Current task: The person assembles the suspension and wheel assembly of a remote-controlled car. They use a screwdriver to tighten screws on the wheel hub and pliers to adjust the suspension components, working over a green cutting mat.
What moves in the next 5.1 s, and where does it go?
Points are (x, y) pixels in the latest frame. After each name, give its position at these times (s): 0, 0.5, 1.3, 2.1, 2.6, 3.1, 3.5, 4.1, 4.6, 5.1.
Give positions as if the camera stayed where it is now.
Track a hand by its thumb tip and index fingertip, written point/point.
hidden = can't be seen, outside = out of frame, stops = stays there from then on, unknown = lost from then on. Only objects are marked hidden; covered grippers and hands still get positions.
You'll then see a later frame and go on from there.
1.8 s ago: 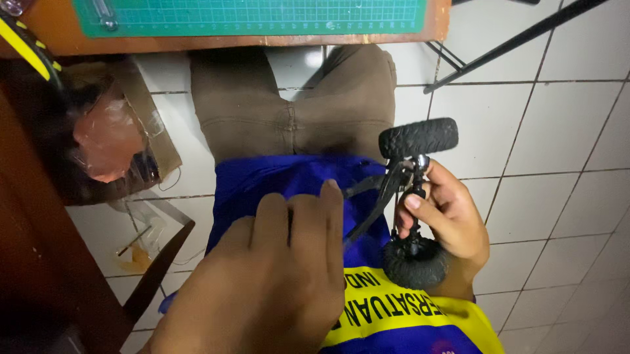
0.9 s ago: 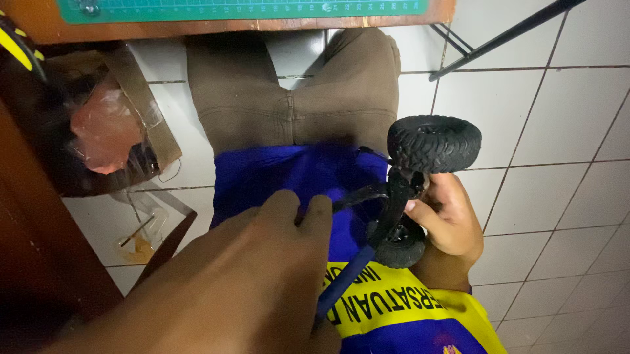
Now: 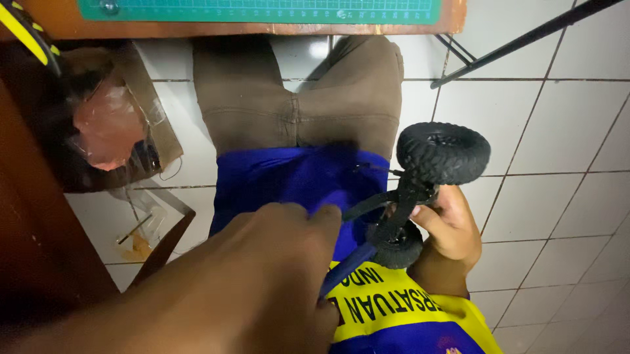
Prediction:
RC car axle with two black wheels: (421, 195) (432, 177) (424, 141) (444, 103) (445, 107) (446, 127) (446, 120) (432, 131) (364, 226) (374, 200)
blue-handled pliers: (374, 226) (327, 187) hidden hidden hidden hidden hidden hidden hidden hidden
yellow-handled wire stripper with flat notched jaws: hidden hidden hidden hidden hidden outside outside hidden (223, 261) (299, 239)
left hand: (327, 322)/(319, 217) (265, 270)/(264, 211) outside outside outside unknown
right hand: (413, 211)/(410, 166) (425, 181)/(424, 161) (414, 150)/(423, 130) (420, 122)/(435, 101) (424, 122)/(432, 105) (431, 124)/(419, 116) (414, 130)/(422, 105) (411, 159)/(424, 110) (466, 222)/(366, 184) (507, 256)/(367, 198)

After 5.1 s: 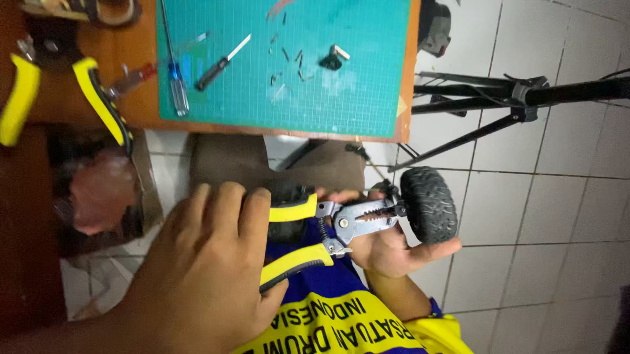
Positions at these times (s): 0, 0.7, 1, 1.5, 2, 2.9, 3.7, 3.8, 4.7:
RC car axle with two black wheels: (369, 205) (360, 213) (356, 214) (355, 221) (350, 216) (355, 219) (356, 207) (363, 205) (333, 244)
yellow-handled wire stripper with flat notched jaws: (317, 232) (326, 249) (327, 250) (326, 256) (327, 256) (325, 255) (324, 249) (323, 248) (282, 235)
left hand: (278, 293)/(257, 200) (290, 304)/(265, 222) (275, 271)/(265, 226) (268, 266)/(259, 254) (267, 278)/(255, 258) (258, 273)/(255, 246) (268, 283)/(258, 248) (263, 273)/(255, 249) (215, 225)/(204, 229)
right hand: (460, 242)/(369, 199) (430, 252)/(386, 215) (426, 265)/(380, 224) (423, 266)/(376, 224) (420, 268)/(368, 217) (420, 269)/(375, 219) (433, 262)/(374, 214) (437, 261)/(378, 212) (371, 236)/(330, 237)

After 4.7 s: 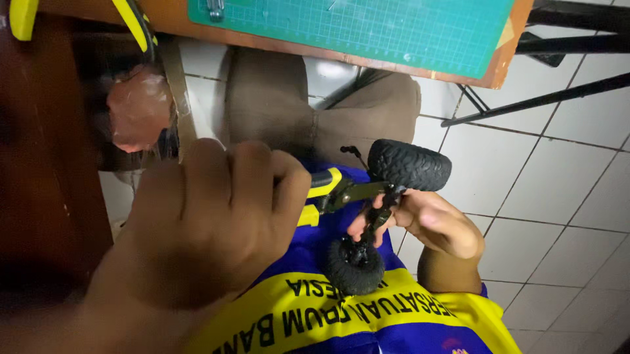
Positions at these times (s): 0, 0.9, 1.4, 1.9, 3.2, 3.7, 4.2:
yellow-handled wire stripper with flat notched jaws: (325, 195) (349, 185) (344, 186) (333, 189) (328, 189) (324, 189) (324, 197)
left hand: (249, 172)/(236, 174) (296, 167)/(263, 168) (273, 161)/(266, 165) (268, 151)/(252, 161) (267, 149)/(254, 169) (269, 162)/(254, 170) (246, 205)/(239, 182)
right hand: (430, 212)/(377, 206) (375, 233)/(377, 203) (373, 226)/(376, 204) (370, 225)/(375, 204) (368, 229)/(372, 209) (366, 229)/(364, 210) (367, 232)/(369, 218)

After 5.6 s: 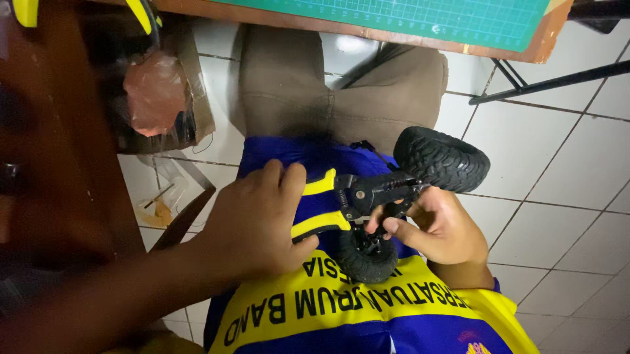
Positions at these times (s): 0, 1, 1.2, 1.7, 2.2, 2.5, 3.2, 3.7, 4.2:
yellow-handled wire stripper with flat notched jaws: (337, 201) (340, 202) (338, 202) (339, 203) (343, 206) (346, 210) (336, 187) (335, 189) (339, 201)
left hand: (312, 242)/(298, 182) (321, 237)/(303, 183) (320, 237)/(302, 185) (321, 237)/(302, 189) (325, 241)/(304, 189) (328, 251)/(312, 188) (316, 215)/(296, 172) (315, 220)/(294, 174) (318, 239)/(296, 188)
right hand: (391, 222)/(376, 221) (389, 225)/(373, 215) (388, 224)/(374, 224) (388, 226)/(378, 225) (386, 228)/(379, 221) (389, 221)/(394, 197) (385, 219)/(374, 223) (389, 217)/(380, 221) (388, 211)/(388, 204)

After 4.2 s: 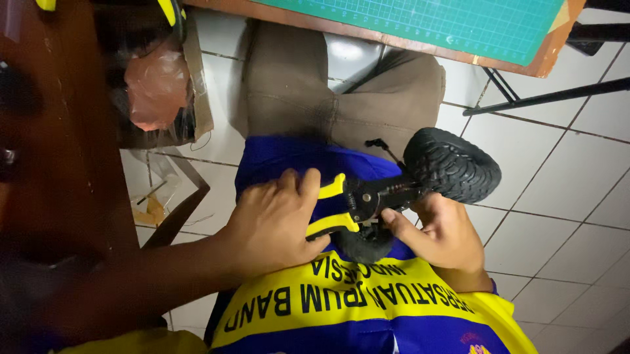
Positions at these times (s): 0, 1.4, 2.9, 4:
right hand: (393, 214)/(393, 207) (404, 222)/(397, 220) (410, 214)/(389, 194) (412, 220)/(388, 197)

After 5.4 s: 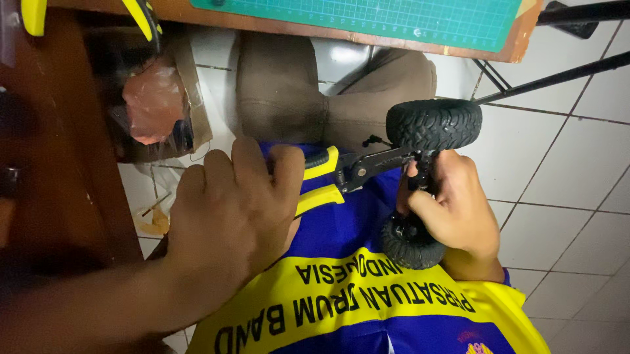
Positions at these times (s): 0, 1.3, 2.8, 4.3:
RC car axle with two black wheels: (421, 182) (416, 216) (406, 257) (406, 261)
yellow-handled wire stripper with flat notched jaws: (337, 175) (390, 200) hidden hidden
left hand: (280, 200)/(271, 168) (346, 186)/(337, 159) (327, 215)/(317, 202) (332, 219)/(317, 216)
right hand: (419, 191)/(416, 178) (417, 215)/(386, 205) (390, 251)/(369, 251) (388, 256)/(366, 252)

